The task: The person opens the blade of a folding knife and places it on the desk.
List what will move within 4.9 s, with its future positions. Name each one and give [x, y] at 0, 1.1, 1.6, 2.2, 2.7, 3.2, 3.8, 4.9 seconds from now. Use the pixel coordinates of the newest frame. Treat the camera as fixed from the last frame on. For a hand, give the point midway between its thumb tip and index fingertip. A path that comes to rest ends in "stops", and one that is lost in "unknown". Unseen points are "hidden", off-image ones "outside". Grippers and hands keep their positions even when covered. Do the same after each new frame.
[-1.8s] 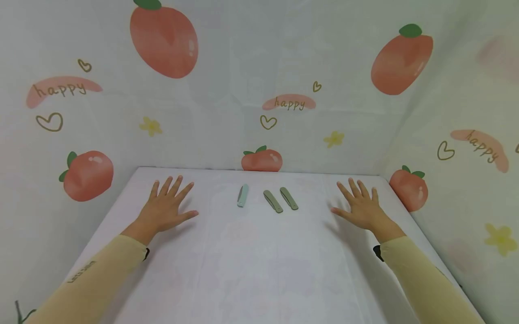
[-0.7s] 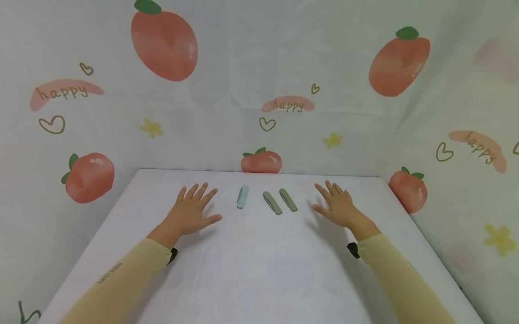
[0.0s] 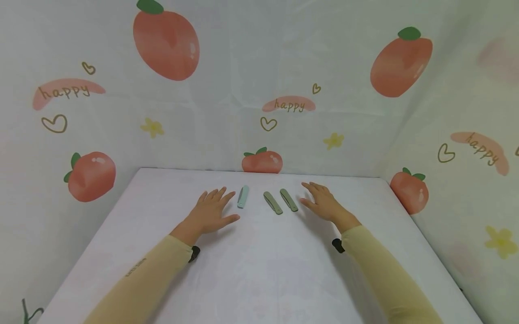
olive green folding knife: [289, 200] [289, 200] [289, 202] [292, 206] [293, 212] [288, 212] [283, 212] [282, 224]
left hand: [233, 205] [255, 206] [262, 208] [270, 210] [276, 216] [279, 215] [281, 216] [278, 220]
right hand: [300, 192] [287, 191] [280, 193] [284, 199] [286, 200] [284, 197] [282, 200] [280, 204]

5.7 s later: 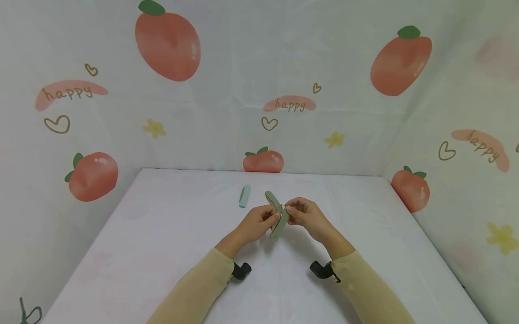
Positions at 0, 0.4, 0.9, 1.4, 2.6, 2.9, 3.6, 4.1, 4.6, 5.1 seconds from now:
olive green folding knife: [279, 225] [280, 223] [281, 230] [282, 236] [280, 206] [279, 207] [280, 216] [281, 221] [283, 221] [294, 220]
left hand: [274, 220] [268, 213] [267, 215] [266, 223] [256, 204] [255, 206] [257, 217] [258, 223] [261, 224] [262, 219]
right hand: [285, 209] [293, 210] [295, 216] [293, 222] [301, 206] [299, 208] [301, 217] [303, 222] [307, 223] [317, 223]

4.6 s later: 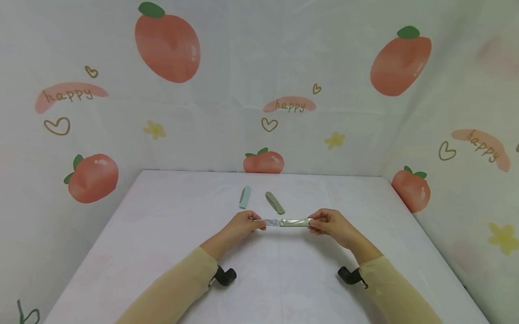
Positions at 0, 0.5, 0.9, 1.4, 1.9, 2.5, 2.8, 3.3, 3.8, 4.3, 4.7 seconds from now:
olive green folding knife: [284, 222] [293, 220] [301, 225] [307, 230] [308, 232] [307, 233] stops
left hand: [262, 225] [262, 220] [260, 214] [262, 205] [264, 200] [270, 199] [271, 201] [268, 206] [266, 212] stops
right hand: [308, 224] [318, 223] [325, 228] [327, 232] [329, 234] [333, 231] [331, 229] [326, 226] [311, 221] [293, 208] [285, 204]

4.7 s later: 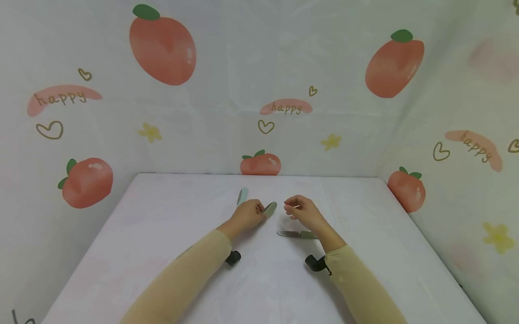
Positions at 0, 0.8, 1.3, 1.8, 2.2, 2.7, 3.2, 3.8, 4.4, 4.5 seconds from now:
olive green folding knife: [268, 212] [272, 213] [271, 225] [273, 228] [274, 227] [272, 224] [268, 221] [269, 224] [269, 232] [268, 233]
left hand: [262, 216] [267, 218] [269, 224] [269, 225] [268, 225] [265, 220] [257, 209] [253, 211] [253, 219] [253, 219]
right hand: [283, 206] [274, 207] [270, 210] [271, 213] [274, 214] [275, 210] [279, 207] [279, 207] [275, 216] [276, 219]

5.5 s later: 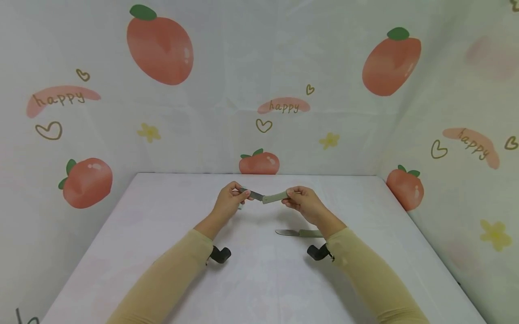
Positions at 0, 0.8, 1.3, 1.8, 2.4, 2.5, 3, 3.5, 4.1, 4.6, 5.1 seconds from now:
olive green folding knife: [268, 199] [268, 193] [268, 201] [269, 208] [270, 213] [270, 212] [274, 215] [274, 219] stops
left hand: [245, 193] [243, 194] [242, 203] [243, 209] [244, 214] [244, 214] [238, 209] [235, 201] stops
right hand: [285, 193] [286, 191] [287, 202] [289, 209] [290, 214] [291, 214] [294, 216] [294, 218] [294, 222] [296, 222] [299, 218]

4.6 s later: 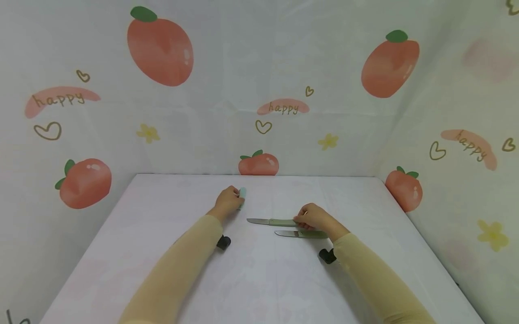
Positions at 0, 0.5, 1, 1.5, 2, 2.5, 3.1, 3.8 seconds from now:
light blue folding knife: [242, 196] [242, 196] [241, 199] [240, 200] [246, 204] [251, 203] [254, 209] [252, 224]
left hand: [238, 198] [236, 200] [233, 204] [234, 205] [239, 209] [245, 209] [249, 215] [251, 224]
right hand: [295, 223] [298, 219] [294, 217] [284, 212] [272, 207] [266, 204] [259, 203] [253, 210]

